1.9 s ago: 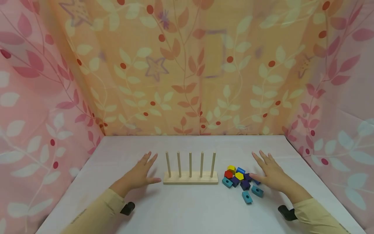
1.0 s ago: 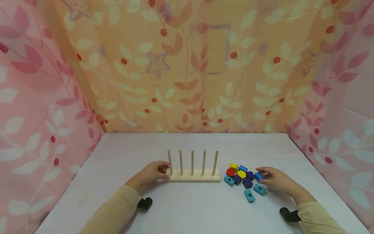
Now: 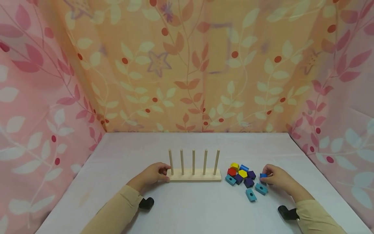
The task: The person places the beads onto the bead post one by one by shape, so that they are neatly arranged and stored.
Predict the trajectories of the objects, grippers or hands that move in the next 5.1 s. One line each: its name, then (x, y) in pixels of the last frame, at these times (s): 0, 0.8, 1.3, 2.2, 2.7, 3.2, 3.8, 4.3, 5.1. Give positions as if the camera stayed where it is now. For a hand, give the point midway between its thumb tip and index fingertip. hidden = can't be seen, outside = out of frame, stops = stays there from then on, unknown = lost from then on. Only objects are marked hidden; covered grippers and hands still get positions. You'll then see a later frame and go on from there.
blue cylindrical bead: (264, 176) (254, 158) (231, 141) (182, 140) (170, 144) (169, 145) (169, 152) (170, 156) (171, 167)
right hand: (262, 179) (251, 159) (228, 142) (179, 143) (166, 146) (165, 147) (168, 150) (169, 156) (171, 168)

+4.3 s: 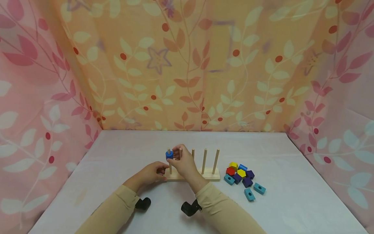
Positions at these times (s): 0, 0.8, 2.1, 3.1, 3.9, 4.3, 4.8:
blue cylindrical bead: (169, 155) (170, 167) (170, 171) stops
right hand: (169, 155) (170, 168) (171, 170) (184, 166) (231, 161) (241, 162) (244, 169)

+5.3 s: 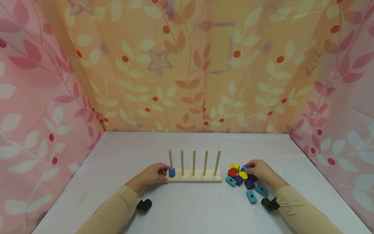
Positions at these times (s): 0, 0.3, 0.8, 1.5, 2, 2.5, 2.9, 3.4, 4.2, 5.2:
blue cylindrical bead: (245, 168) (246, 169) (244, 157) (226, 141) (201, 140) (178, 144) (170, 147) (169, 148) (170, 157) (172, 168)
right hand: (246, 171) (247, 171) (241, 158) (225, 140) (199, 140) (175, 145) (167, 147) (167, 150) (170, 158) (171, 169)

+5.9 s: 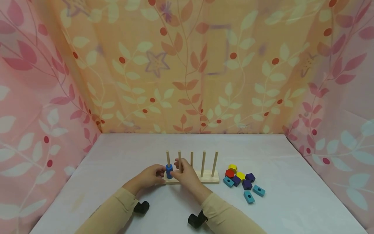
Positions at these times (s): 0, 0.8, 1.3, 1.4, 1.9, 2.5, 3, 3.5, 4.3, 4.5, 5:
teal rectangular bead: (259, 190) (259, 190) (259, 190) (259, 190) (259, 190) (259, 190) (260, 190) (257, 182) (230, 151) (217, 147) (190, 147)
right hand: (171, 167) (185, 169) (218, 167) (227, 166) (253, 173) (258, 191) (259, 193) (256, 185) (230, 153) (217, 150) (190, 149)

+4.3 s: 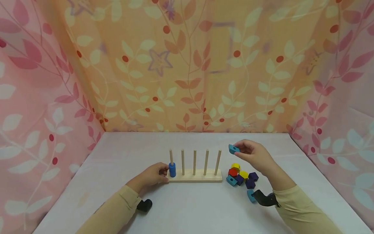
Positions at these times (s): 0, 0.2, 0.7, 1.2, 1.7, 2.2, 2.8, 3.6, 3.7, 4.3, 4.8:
teal rectangular bead: (234, 150) (221, 146) (194, 146) (183, 146) (182, 150) (182, 153) (182, 156) (183, 169) (183, 169) (183, 172) (183, 173)
right hand: (233, 152) (221, 148) (193, 148) (183, 147) (181, 150) (182, 153) (183, 156) (184, 170) (184, 170) (186, 172) (187, 172)

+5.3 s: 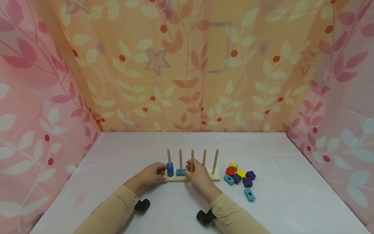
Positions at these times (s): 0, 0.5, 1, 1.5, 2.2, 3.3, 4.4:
teal rectangular bead: (250, 194) (250, 194) (250, 194) (250, 194) (250, 194) (251, 190) (200, 146)
right hand: (185, 170) (190, 168) (206, 174) (234, 176) (250, 192) (250, 194) (201, 148)

